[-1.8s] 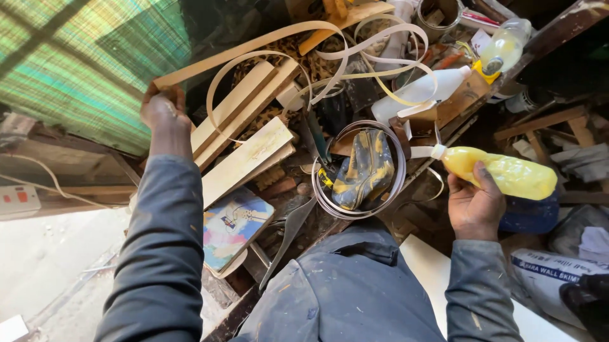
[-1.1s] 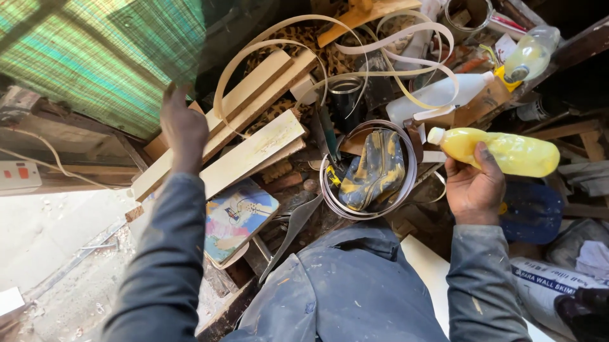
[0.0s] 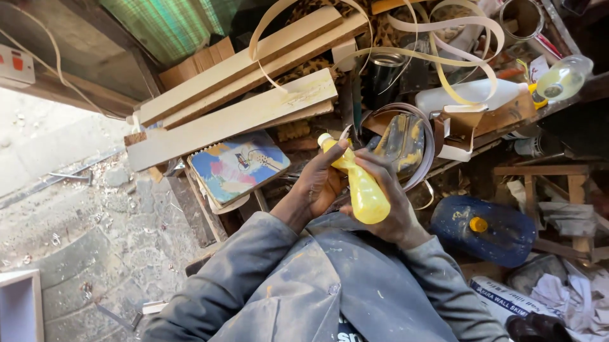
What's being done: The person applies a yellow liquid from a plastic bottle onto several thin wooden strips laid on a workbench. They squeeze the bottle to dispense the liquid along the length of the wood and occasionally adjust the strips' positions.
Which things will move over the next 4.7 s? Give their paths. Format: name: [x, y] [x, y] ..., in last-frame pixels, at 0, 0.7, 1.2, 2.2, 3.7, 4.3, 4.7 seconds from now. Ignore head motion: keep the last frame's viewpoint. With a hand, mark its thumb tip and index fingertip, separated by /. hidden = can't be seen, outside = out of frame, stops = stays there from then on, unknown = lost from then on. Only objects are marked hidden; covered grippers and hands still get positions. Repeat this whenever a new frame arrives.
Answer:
yellow plastic glue bottle: [360, 182] [368, 182] [354, 173] [380, 180] [444, 169] [451, 194] [526, 174]
coiled white edge banding strip: [400, 147] [400, 147] [400, 147] [400, 147] [397, 148] [387, 157] [415, 174]
left hand: [344, 142]/[350, 146] [351, 150]/[349, 150] [360, 149]/[343, 142] [397, 196]/[401, 170] [369, 141]/[356, 132] [343, 164]/[341, 156] [364, 197]/[368, 183]
right hand: [339, 209]/[359, 158] [367, 213]/[379, 172] [352, 204]/[372, 184] [366, 233]/[375, 202] [430, 200]/[438, 171] [433, 218]/[448, 191] [495, 211]/[512, 179]

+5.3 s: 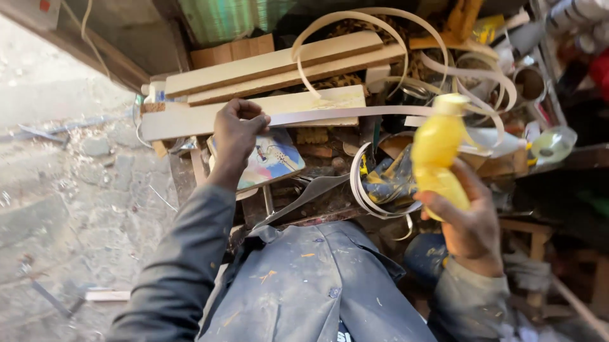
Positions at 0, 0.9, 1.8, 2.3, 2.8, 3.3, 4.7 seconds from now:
yellow plastic glue bottle: [440, 157] [293, 134] [306, 115] [269, 94] [265, 96] [270, 95] [258, 94]
coiled white edge banding strip: [371, 176] [321, 192] [300, 173] [298, 163] [303, 163] [297, 161] [256, 171]
left hand: [269, 117]/[261, 112] [258, 116]/[260, 108] [249, 113]/[252, 106] [247, 112]/[253, 108] [256, 112]/[258, 106] [247, 111]/[246, 105] [212, 155]/[218, 155]
right hand: [423, 196]/[440, 160] [294, 122]/[294, 145] [303, 102]/[317, 116] [258, 84]/[280, 69] [249, 108]/[267, 78] [262, 105]/[267, 82] [254, 104]/[253, 76]

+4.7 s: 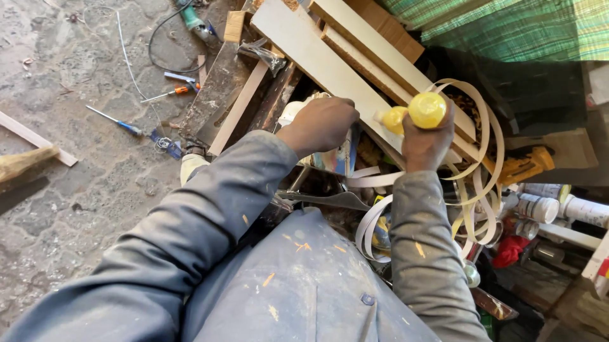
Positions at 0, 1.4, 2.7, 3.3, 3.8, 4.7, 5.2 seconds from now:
yellow plastic glue bottle: [418, 113] [432, 117] [458, 134] [443, 136] [437, 136] [440, 148] [446, 153]
coiled white edge banding strip: [376, 181] [380, 182] [402, 186] [392, 184] [389, 190] [398, 192] [395, 194]
left hand: [343, 126]/[345, 129] [366, 109]/[370, 99] [387, 135]/[389, 124] [370, 121]/[374, 112] [369, 118]/[372, 110] [365, 118]/[370, 113] [363, 116]/[369, 113]
right hand: [403, 114]/[433, 98] [425, 121]/[447, 113] [442, 132]/[471, 122] [430, 133]/[457, 126] [421, 127]/[453, 120] [436, 144]/[450, 134] [436, 150]/[453, 137]

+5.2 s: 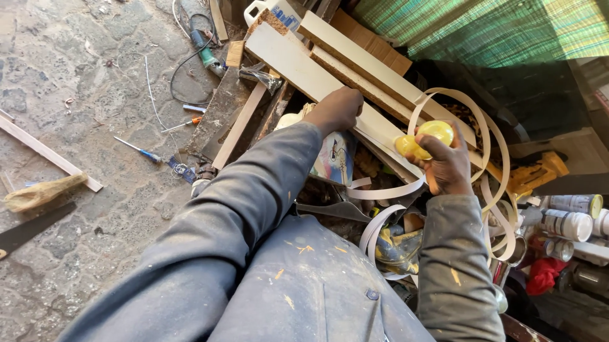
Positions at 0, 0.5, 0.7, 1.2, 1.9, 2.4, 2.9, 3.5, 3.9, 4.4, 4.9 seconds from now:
yellow plastic glue bottle: [424, 140] [417, 136] [411, 127] [407, 126] [428, 136] [439, 143] [428, 135] [432, 135] [454, 153] [444, 141] [423, 125]
coiled white edge banding strip: [388, 194] [387, 190] [385, 190] [387, 190] [391, 186] [397, 170] [399, 171] [399, 164] [412, 181] [411, 168] [387, 152]
left hand: [350, 119]/[355, 116] [350, 118]/[355, 114] [350, 118]/[356, 114] [349, 119]/[356, 115] [352, 119]/[356, 114] [354, 119]/[358, 113] [356, 120]/[358, 114] [355, 119]/[357, 112] [359, 117]/[363, 110] [336, 104]/[342, 97] [329, 101]/[336, 97]
right hand: [413, 137]/[431, 124] [406, 127]/[434, 120] [400, 120]/[418, 113] [396, 123]/[412, 112] [417, 132]/[432, 121] [426, 136]/[443, 129] [416, 129]/[434, 118] [426, 133]/[435, 123] [447, 149]/[458, 142] [443, 136]/[463, 127] [421, 120]/[431, 112]

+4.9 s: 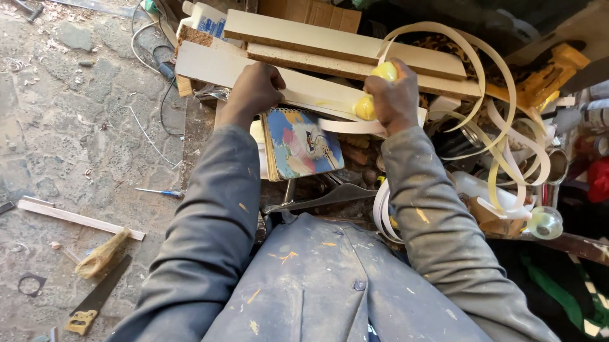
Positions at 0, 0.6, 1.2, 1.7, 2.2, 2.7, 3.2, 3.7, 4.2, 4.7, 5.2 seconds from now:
yellow plastic glue bottle: [377, 88] [418, 100] [425, 110] [422, 110] [430, 104] [446, 99] [416, 88] [406, 92] [405, 102] [395, 95] [395, 85]
coiled white edge banding strip: [356, 127] [389, 151] [389, 158] [390, 155] [394, 163] [405, 147] [391, 148] [385, 139] [380, 153] [369, 138] [373, 133]
left hand: [276, 100]/[282, 92] [275, 100]/[281, 92] [276, 100]/[281, 92] [277, 101]/[281, 92] [277, 101]/[281, 92] [257, 88]/[267, 75] [230, 89]/[231, 74] [235, 85]/[233, 71] [234, 88]/[233, 73] [234, 87]/[233, 74] [236, 82]/[233, 68]
right hand: [370, 85]/[383, 69] [410, 94]/[421, 80] [444, 97]/[436, 90] [434, 99]/[428, 91] [430, 89]/[431, 87] [439, 81]/[439, 82] [401, 72]/[410, 75] [405, 75]/[404, 77] [417, 95]/[403, 88] [394, 85]/[390, 81] [388, 74]/[391, 65]

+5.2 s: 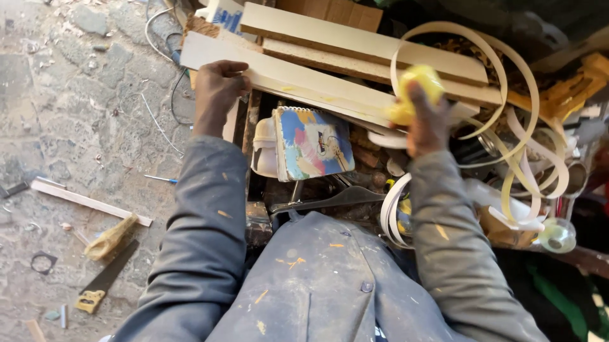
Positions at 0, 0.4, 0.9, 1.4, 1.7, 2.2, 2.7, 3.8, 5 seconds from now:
yellow plastic glue bottle: [414, 94] [414, 94] [386, 86] [398, 90] [437, 90] [424, 82] [429, 83] [416, 77] [419, 75]
coiled white edge banding strip: [386, 140] [388, 141] [426, 133] [434, 130] [393, 105] [387, 106] [392, 107] [384, 103] [388, 101]
left hand: [249, 81]/[246, 67] [246, 79]/[244, 66] [252, 80]/[248, 64] [236, 79]/[232, 61] [204, 70]/[199, 53] [186, 62]/[181, 45] [186, 59]/[180, 43] [156, 49]/[153, 29] [126, 43]/[120, 20]
right hand: [408, 84]/[411, 71] [405, 78]/[409, 83] [376, 75]/[386, 79] [394, 80]/[400, 84] [432, 77]/[427, 77] [416, 67]/[415, 68] [419, 69]/[427, 66] [403, 62]/[408, 63] [405, 63]/[412, 63]

